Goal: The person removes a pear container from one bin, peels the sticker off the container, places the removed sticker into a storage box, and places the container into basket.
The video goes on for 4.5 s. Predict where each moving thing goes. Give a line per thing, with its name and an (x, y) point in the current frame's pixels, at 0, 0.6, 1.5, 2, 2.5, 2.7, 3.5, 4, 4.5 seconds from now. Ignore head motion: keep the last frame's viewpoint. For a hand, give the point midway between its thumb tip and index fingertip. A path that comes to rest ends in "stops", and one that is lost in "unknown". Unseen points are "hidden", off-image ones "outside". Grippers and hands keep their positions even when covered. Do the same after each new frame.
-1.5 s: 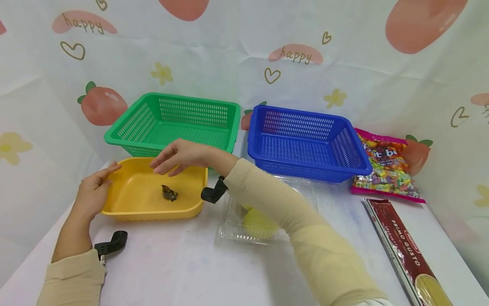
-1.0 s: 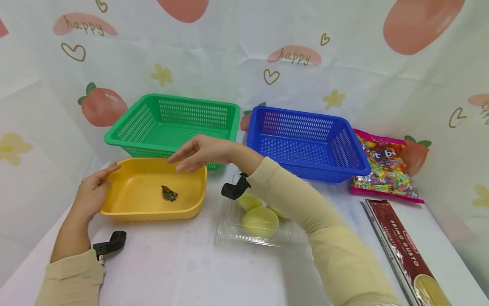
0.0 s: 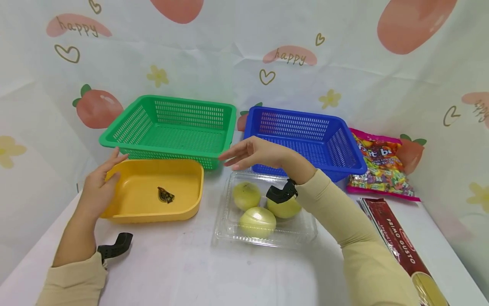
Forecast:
left hand: (117, 161) (166, 164) (215, 184) (230, 206) (234, 217) (234, 217) (235, 216) stops
right hand: (224, 163) (261, 175) (297, 199) (304, 226) (301, 228) (300, 226) (299, 221) (296, 220) (293, 220)

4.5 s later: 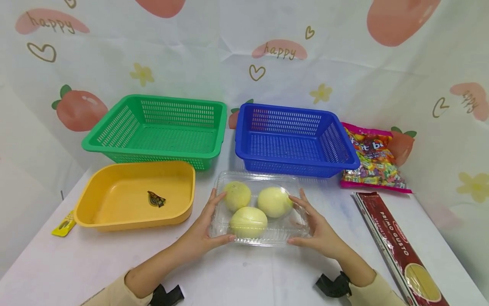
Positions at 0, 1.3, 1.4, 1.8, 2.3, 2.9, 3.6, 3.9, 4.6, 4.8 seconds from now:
clear plastic container of three pears: (258, 209) (247, 191) (246, 188) (240, 171) (219, 147) (202, 131) (188, 120) (178, 114) (168, 118) (168, 120)
left hand: (228, 214) (212, 204) (210, 200) (201, 179) (180, 151) (164, 125) (150, 107) (141, 100) (135, 96) (136, 98)
right hand: (288, 220) (283, 207) (282, 203) (275, 184) (254, 154) (235, 133) (215, 119) (206, 114) (192, 111) (191, 112)

